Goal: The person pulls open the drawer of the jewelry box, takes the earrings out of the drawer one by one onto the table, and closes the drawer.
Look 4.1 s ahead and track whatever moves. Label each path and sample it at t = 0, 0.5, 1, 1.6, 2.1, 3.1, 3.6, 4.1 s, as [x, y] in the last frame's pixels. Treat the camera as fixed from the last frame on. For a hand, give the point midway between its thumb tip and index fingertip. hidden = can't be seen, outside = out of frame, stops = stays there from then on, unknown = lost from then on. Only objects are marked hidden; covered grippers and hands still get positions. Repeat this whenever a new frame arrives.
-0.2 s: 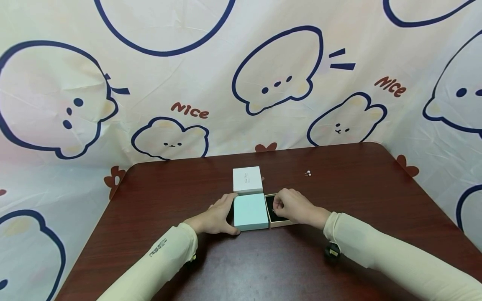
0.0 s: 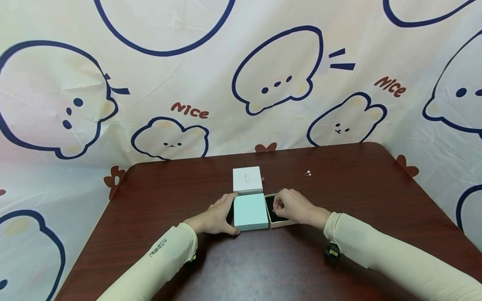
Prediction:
small silver earring: [273, 211] [273, 211] [273, 210] [275, 208] [276, 207] [283, 203] [289, 200] [296, 196]
right hand: [273, 211] [273, 211] [272, 210] [273, 209] [274, 207] [280, 205] [286, 200] [294, 195]

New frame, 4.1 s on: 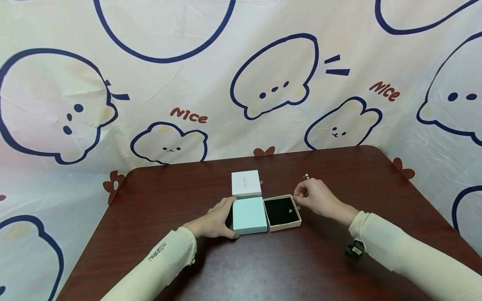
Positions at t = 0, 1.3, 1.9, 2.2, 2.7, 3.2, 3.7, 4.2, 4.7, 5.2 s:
small silver earring: [294, 198] [307, 193] [310, 194] stops
right hand: [292, 198] [304, 195] [307, 196] [309, 196] stops

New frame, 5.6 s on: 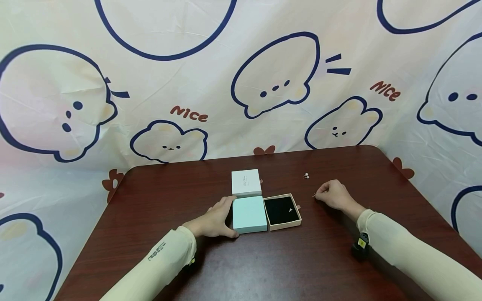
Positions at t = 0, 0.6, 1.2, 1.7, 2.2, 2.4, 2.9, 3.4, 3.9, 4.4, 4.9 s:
right hand: [312, 197] [312, 197] [312, 196] [311, 194] [308, 194] [307, 195] [302, 197] [298, 199] [295, 203] [292, 205] [289, 209]

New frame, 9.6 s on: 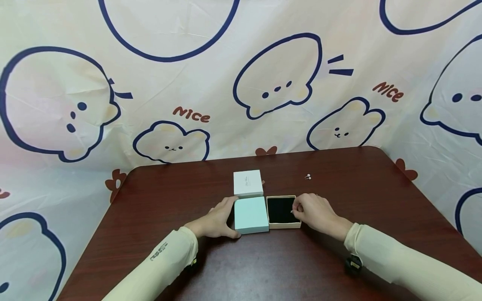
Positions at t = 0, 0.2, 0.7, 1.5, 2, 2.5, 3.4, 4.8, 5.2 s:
small silver earring: [292, 212] [292, 211] [292, 210] [291, 209] [292, 208] [291, 207] [296, 203] [306, 198] [308, 196]
right hand: [290, 212] [289, 211] [290, 212] [289, 209] [289, 209] [289, 208] [294, 205] [304, 199] [306, 198]

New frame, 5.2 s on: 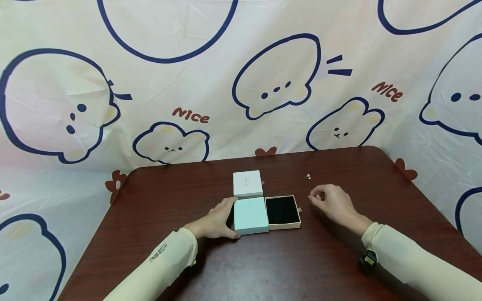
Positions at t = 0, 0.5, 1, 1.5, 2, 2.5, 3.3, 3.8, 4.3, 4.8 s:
small silver earring: [308, 196] [312, 196] [315, 196] stops
right hand: [306, 198] [309, 198] [311, 198] [313, 198] stops

